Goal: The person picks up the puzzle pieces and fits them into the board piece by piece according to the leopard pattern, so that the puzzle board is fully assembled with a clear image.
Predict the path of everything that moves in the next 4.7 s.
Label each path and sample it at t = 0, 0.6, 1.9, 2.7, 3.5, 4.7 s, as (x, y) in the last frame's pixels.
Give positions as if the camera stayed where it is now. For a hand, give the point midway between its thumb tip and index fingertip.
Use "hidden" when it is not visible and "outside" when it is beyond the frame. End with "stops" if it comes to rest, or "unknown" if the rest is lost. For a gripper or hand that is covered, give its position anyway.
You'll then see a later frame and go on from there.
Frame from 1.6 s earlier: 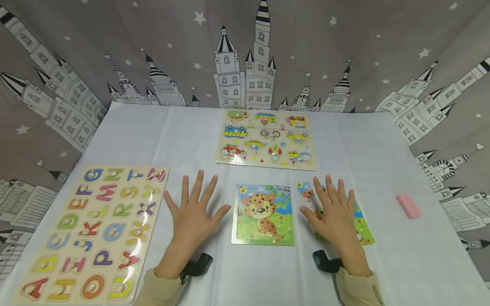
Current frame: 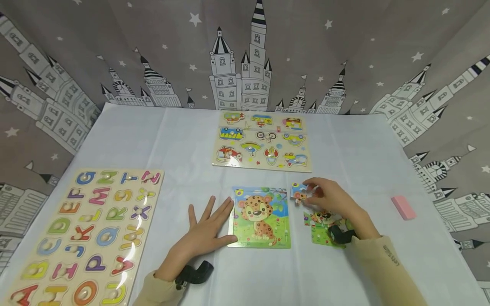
blue corner puzzle piece with yellow logo: (300, 192) (242, 196) stops
leopard forehead puzzle piece: hidden (325, 194) (325, 194) (326, 195) (326, 192) (259, 199)
right hand: (292, 193) (240, 198) (319, 189) (320, 194) (323, 187) (256, 194)

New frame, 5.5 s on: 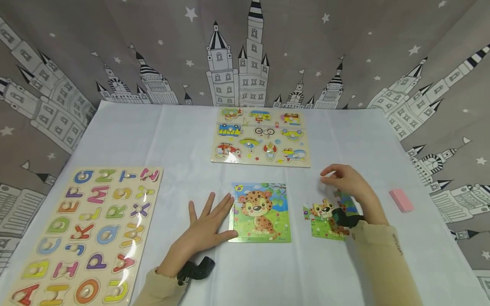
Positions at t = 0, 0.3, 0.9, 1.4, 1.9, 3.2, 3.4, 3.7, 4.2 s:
blue corner puzzle piece with tree branch: (341, 196) (341, 196) (345, 197) (348, 197) (317, 189) (276, 192) stops
right hand: (310, 179) (339, 190) (338, 197) (343, 192) (311, 187) (291, 191) (306, 205) (307, 211) (305, 205)

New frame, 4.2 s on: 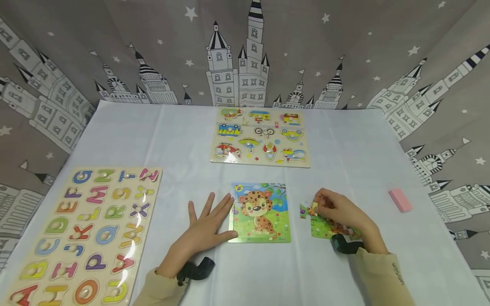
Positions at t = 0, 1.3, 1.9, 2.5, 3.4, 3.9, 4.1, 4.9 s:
leopard cheek edge puzzle piece: (309, 210) (245, 211) stops
leopard face puzzle piece: (326, 210) (326, 210) (325, 206) (327, 207) (263, 208) (258, 207) stops
right hand: (305, 205) (241, 205) (306, 204) (319, 209) (264, 204) (255, 204) stops

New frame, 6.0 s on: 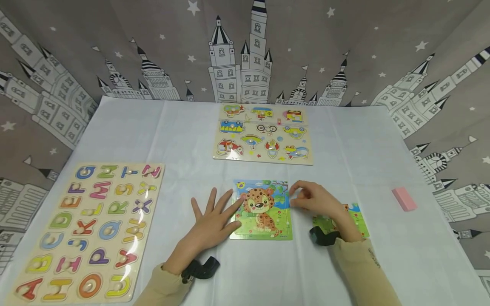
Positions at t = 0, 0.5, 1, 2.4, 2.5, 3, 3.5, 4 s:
blue and green edge puzzle piece: (353, 208) (351, 209) (354, 211) (307, 200) (293, 202) (280, 207) stops
right hand: (281, 200) (343, 209) (346, 210) (299, 198) (285, 199) (271, 204) (271, 204) (291, 207)

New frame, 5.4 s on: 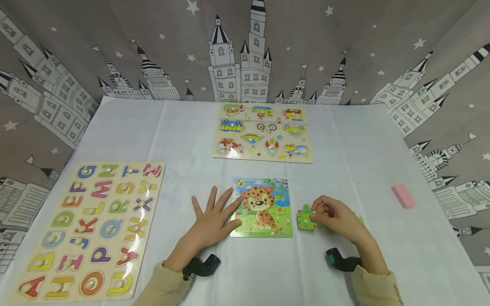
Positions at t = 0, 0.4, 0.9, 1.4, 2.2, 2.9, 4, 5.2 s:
green grass corner puzzle piece: (307, 219) (255, 220) (245, 222) stops
right hand: (300, 214) (251, 213) (240, 216) (239, 217) (241, 220) stops

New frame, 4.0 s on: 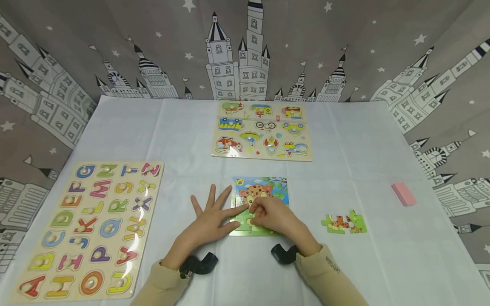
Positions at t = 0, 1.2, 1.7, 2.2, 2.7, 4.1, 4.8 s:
leopard paws puzzle piece: (337, 224) (337, 224) (337, 224) (339, 224) (326, 213) (262, 220) (260, 222)
right hand: (243, 218) (243, 218) (312, 218) (329, 225) (312, 219) (255, 213) (344, 221)

